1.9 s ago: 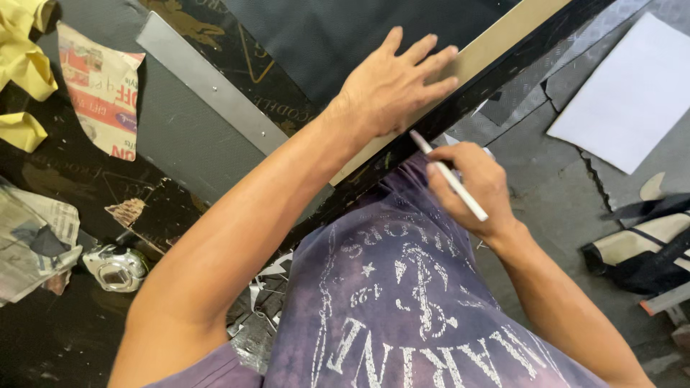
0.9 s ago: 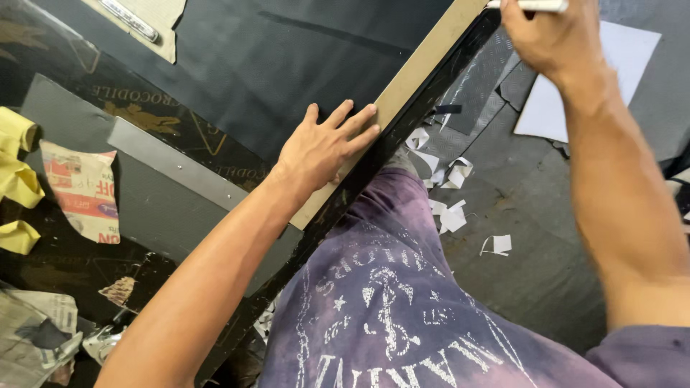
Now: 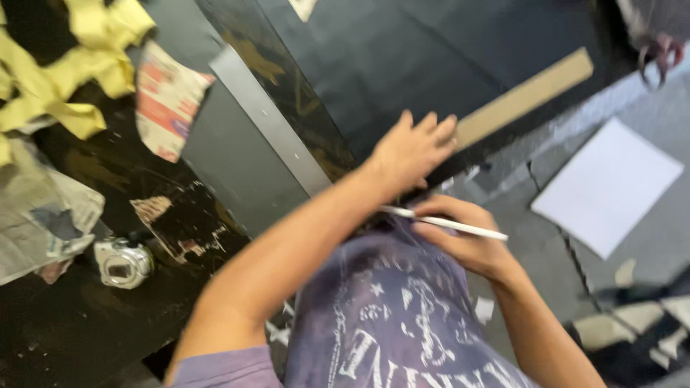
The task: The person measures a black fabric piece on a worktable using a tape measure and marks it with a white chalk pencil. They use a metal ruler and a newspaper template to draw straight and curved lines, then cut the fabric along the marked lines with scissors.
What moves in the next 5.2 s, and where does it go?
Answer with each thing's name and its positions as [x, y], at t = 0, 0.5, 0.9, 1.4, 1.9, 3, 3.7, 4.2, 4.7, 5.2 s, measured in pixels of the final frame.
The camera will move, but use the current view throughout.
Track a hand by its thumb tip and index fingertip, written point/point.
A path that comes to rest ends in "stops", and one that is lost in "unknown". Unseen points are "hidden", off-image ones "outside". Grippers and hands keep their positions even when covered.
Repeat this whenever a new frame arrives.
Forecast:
long tan cardboard ruler strip: [468, 130] [470, 137] [418, 150] [375, 100] [299, 40] [278, 18] [289, 28] [299, 39] [298, 38] [292, 34]
white marking pencil: [444, 223] [572, 121] [543, 93] [504, 102] [375, 116] [354, 130] [350, 151] stops
left hand: [421, 185]/[452, 139] [431, 165]/[425, 149] [420, 135]/[405, 143] [327, 79]/[286, 56] [308, 66]/[266, 43] [287, 33]/outside [290, 30]/outside unknown
right hand: [422, 230]/[421, 218] [552, 136]/[545, 137] [544, 104]/[534, 95] [486, 123]/[467, 127] [367, 130]/[363, 108] [357, 138]/[356, 97] [355, 158]/[353, 101] stops

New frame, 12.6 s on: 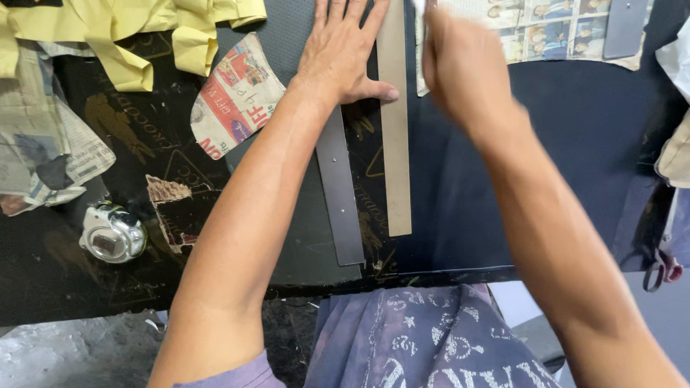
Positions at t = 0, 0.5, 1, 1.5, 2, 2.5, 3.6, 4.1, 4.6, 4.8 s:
long tan cardboard ruler strip: [392, 86] [393, 103] [394, 118] [400, 186] [394, 175] stops
white marking pencil: [422, 13] [432, 181] [403, 168] [415, 260] [402, 283] [407, 281] [454, 279] [428, 158] [424, 249] [437, 304]
right hand: [432, 55]/[431, 48] [441, 211]/[449, 196] [386, 210]/[415, 201] [408, 286]/[422, 284] [403, 302]/[401, 301] [406, 297]/[405, 302] [459, 303]/[457, 283] [438, 180]/[440, 164] [433, 283]/[430, 263] [448, 343]/[446, 321]

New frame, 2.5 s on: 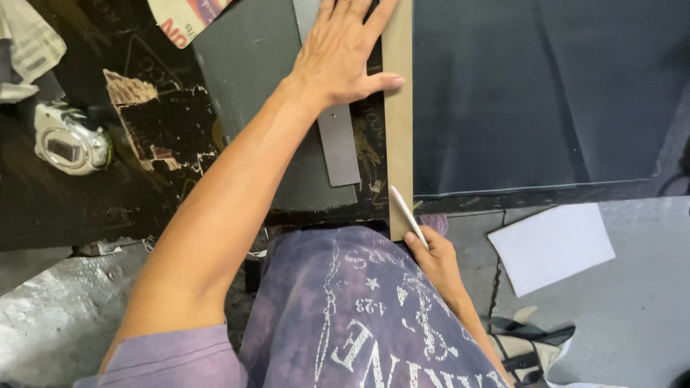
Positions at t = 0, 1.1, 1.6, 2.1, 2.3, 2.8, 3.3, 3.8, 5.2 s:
white marking pencil: [410, 218] [462, 206] [435, 29] [427, 153] [442, 224] [430, 193] [436, 141] [442, 81] [455, 269]
left hand: [397, 85]/outside [401, 85]/outside [398, 84]/outside [398, 85]/[391, 4] [398, 86]/outside [401, 83]/outside stops
right hand: [408, 235]/[407, 241] [467, 231]/[465, 211] [446, 61]/[450, 37] [438, 194]/[435, 169] [453, 266]/[451, 242] [456, 202]/[457, 197] [523, 8]/outside [448, 120]/[459, 91] [466, 299]/[469, 276]

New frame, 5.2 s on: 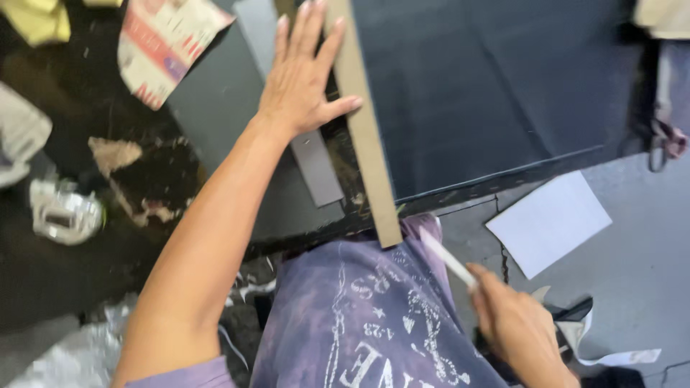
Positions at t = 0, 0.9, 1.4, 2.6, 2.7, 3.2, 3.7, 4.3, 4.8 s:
long tan cardboard ruler strip: [359, 102] [358, 110] [358, 121] [554, 33] [582, 26] [608, 13] [574, 66] [578, 63] [544, 71]
white marking pencil: [451, 262] [422, 206] [400, 198] [639, 137] [637, 133] [646, 125] [600, 178] [621, 184] [586, 199]
left hand: [358, 104]/[338, 19] [360, 118]/[332, 66] [370, 126]/[358, 93] outside outside outside [578, 17]/outside [597, 53]/outside [565, 56]/outside
right hand: [466, 288]/[466, 266] [418, 243]/[420, 234] [411, 234]/[418, 228] [591, 177]/[611, 184] [590, 173]/[610, 179] [597, 165]/[616, 170] [573, 200]/[579, 207] [585, 202]/[597, 216] [560, 209]/[566, 221]

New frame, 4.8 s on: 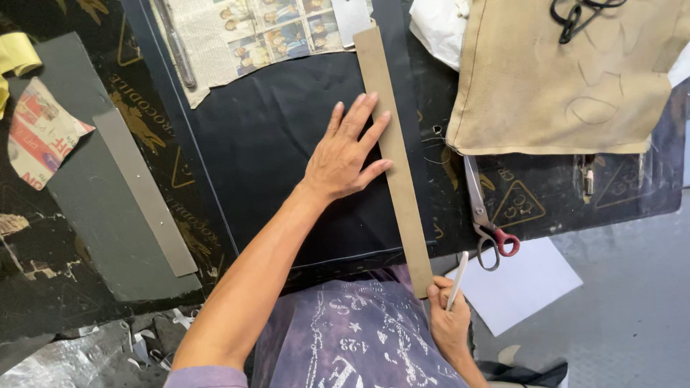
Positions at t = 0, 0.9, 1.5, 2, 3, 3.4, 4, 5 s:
long tan cardboard ruler strip: [396, 167] [401, 183] [402, 178] [403, 174] [404, 170] [405, 170] [404, 171] [401, 183]
white marking pencil: [457, 281] [452, 294] [456, 294] [456, 292] [455, 291] [454, 290] [470, 283] [404, 96]
left hand: [391, 163]/[387, 111] [397, 170]/[392, 117] [400, 171]/[394, 115] [400, 171]/[395, 115] [403, 171]/[398, 117] [402, 171]/[398, 116] stops
right hand: [432, 289]/[439, 301] [429, 304]/[434, 308] [433, 304]/[437, 309] [433, 304]/[441, 313] [433, 304]/[444, 317] [432, 304]/[438, 312] [450, 303]/[448, 299] [407, 146]/[414, 111]

